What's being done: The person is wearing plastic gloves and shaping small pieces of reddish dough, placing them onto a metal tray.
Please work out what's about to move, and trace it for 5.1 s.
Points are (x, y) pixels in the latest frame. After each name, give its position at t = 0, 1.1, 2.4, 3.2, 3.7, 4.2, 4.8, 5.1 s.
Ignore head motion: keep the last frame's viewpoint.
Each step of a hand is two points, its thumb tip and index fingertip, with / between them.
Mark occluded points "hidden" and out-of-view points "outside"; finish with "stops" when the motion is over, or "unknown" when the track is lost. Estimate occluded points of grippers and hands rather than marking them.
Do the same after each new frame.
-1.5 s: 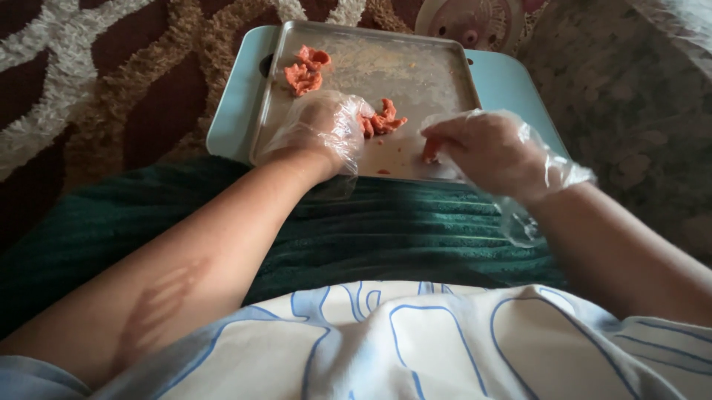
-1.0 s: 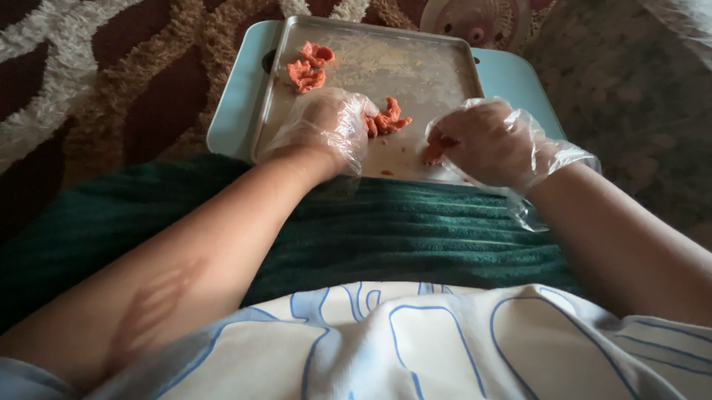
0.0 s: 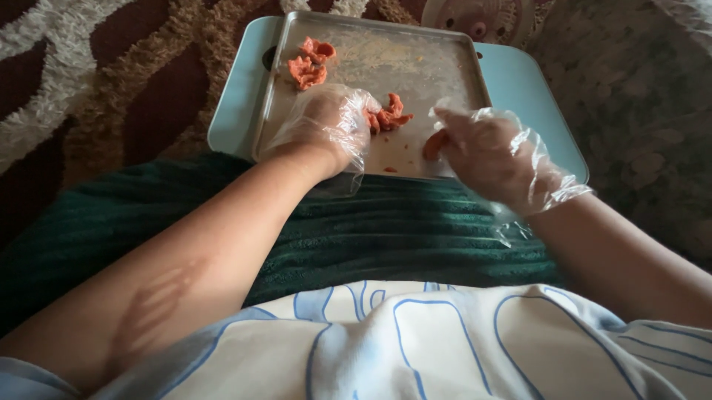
reddish dough lump: (435, 144) (429, 141) (417, 143) (427, 137) (435, 139) (430, 133) stops
left hand: (353, 120)/(356, 126) (356, 129)/(352, 126) (359, 121)/(363, 119) (358, 120)/(366, 123) (358, 120)/(369, 117) (359, 122)/(368, 117) (356, 121)/(359, 123) (356, 120)/(359, 123)
right hand: (438, 144)/(430, 151) (434, 135)/(430, 148) (423, 117)/(424, 142) (421, 147)/(429, 149) (434, 135)/(441, 151) (438, 136)/(427, 137) (443, 137)/(440, 132) (441, 135)/(438, 136)

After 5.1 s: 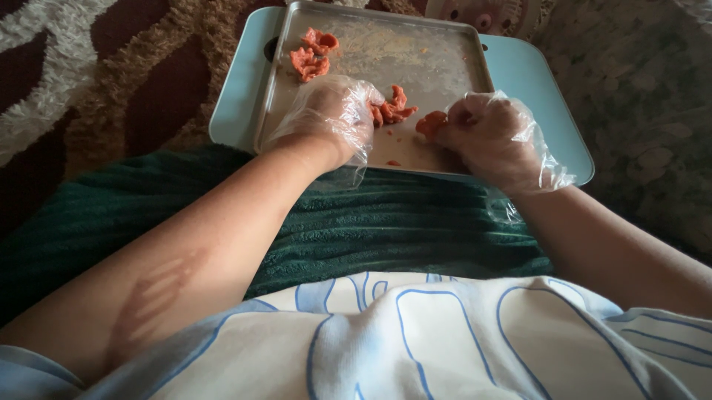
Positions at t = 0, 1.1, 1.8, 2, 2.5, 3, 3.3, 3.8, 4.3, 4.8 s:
reddish dough lump: (431, 124) (440, 127) (431, 122) (431, 123) (434, 126) (449, 121) (444, 123) (441, 131) stops
right hand: (444, 128)/(441, 130) (447, 120)/(433, 107) (425, 129)/(423, 118) (425, 127)/(425, 124) (428, 133)/(425, 127) (443, 127)/(443, 120) (447, 124)/(442, 120) (453, 115)/(444, 123) (460, 112)/(444, 124) (448, 119)/(443, 124)

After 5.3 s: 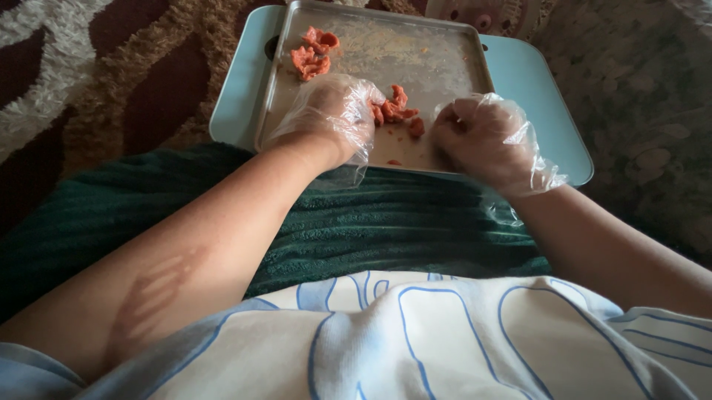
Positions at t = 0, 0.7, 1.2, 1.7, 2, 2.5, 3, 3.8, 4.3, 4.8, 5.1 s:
left hand: (356, 115)/(358, 118) (359, 113)/(359, 116) (357, 114)/(358, 116) (355, 115)/(358, 119) (354, 115)/(359, 117) (354, 113)/(372, 110) (352, 114)/(379, 104) (355, 114)/(383, 102) (356, 114)/(370, 119) (359, 110)/(385, 103) (356, 115)/(369, 117)
right hand: (439, 126)/(437, 126) (447, 123)/(442, 116) (459, 120)/(448, 113) (453, 123)/(442, 114) (454, 118)/(446, 116) (462, 116)/(446, 125) (464, 121)/(450, 122) (455, 120)/(446, 128) stops

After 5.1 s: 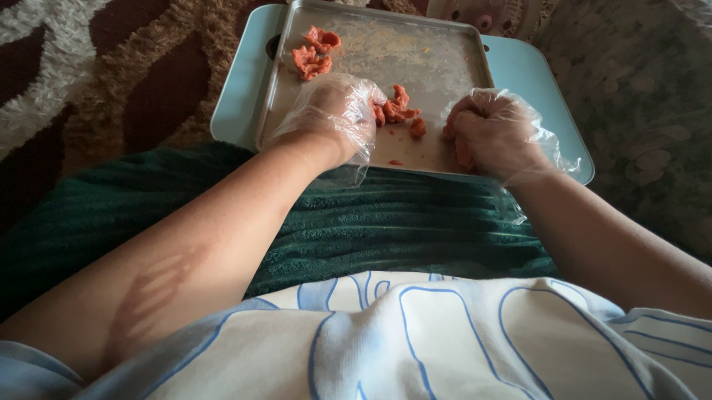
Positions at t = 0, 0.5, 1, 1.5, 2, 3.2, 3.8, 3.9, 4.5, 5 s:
reddish dough lump: (379, 113) (379, 112) (374, 112) (372, 109) (368, 98) (378, 110) (377, 108) (379, 109) hidden hidden
left hand: (358, 114)/(371, 116) (358, 101)/(373, 91) (360, 110)/(378, 122) (350, 103)/(380, 98) (356, 103)/(376, 106) (367, 117)/(363, 110) (367, 116)/(370, 121) (369, 122)/(369, 126) (360, 117)/(357, 128) (377, 113)/(385, 121)

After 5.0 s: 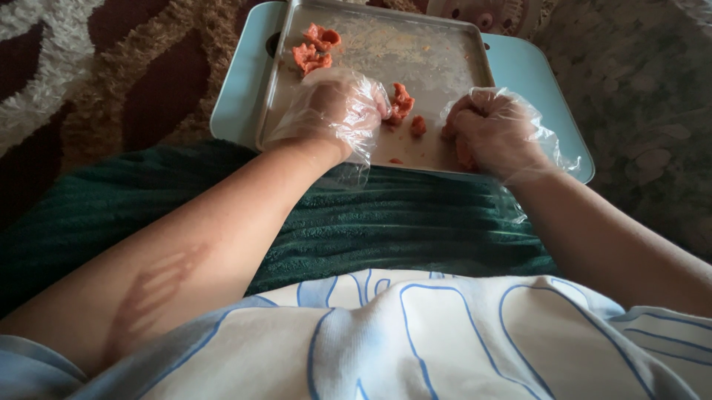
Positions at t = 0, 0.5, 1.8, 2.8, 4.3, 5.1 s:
reddish dough lump: (462, 149) (461, 149) (462, 148) (460, 148) hidden (447, 142)
left hand: (377, 111)/(385, 119) (362, 111)/(389, 87) (362, 97)/(369, 96) (376, 105)/(387, 98) (372, 107)/(376, 114) (374, 112)/(377, 122)
right hand: (454, 121)/(444, 131) (453, 120)/(444, 130) (452, 118)/(445, 130) (451, 119)/(442, 130) (435, 122)/(432, 121) (450, 131)/(447, 146)

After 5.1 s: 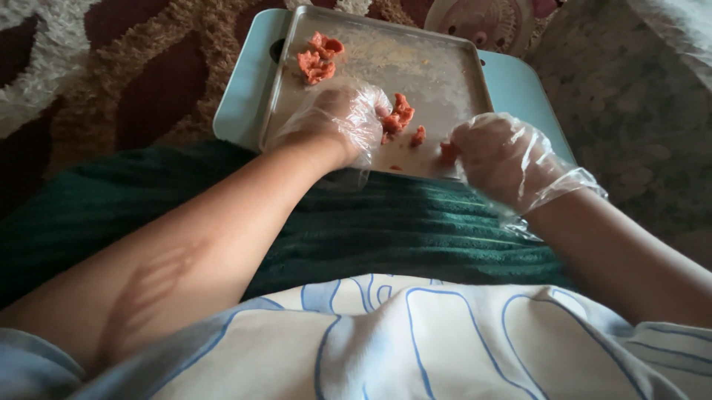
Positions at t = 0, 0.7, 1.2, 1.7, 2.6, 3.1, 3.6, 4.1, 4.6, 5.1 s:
reddish dough lump: (448, 152) (417, 109) (402, 131) (407, 136) (446, 141) (451, 135) stops
reddish dough lump: hidden hidden hidden hidden hidden (355, 132) (355, 132) (399, 141) (406, 98) (417, 96)
left hand: (380, 120)/(382, 130) (389, 123)/(379, 132) (389, 121)/(379, 131) (382, 124)/(382, 133) (381, 125)/(393, 126) (356, 57)/(379, 56) (349, 118)/(351, 103) (386, 120)/(394, 130) (396, 109)/(401, 99) (407, 112)/(411, 110)
right hand: (450, 141)/(447, 156) (420, 122)/(420, 104) (407, 140)/(406, 127) (422, 129)/(419, 134) (431, 135)/(441, 138) (457, 120)/(453, 113) (431, 85)/(421, 79) (424, 106)/(415, 110) (418, 119)/(405, 104) (415, 109)/(410, 113)

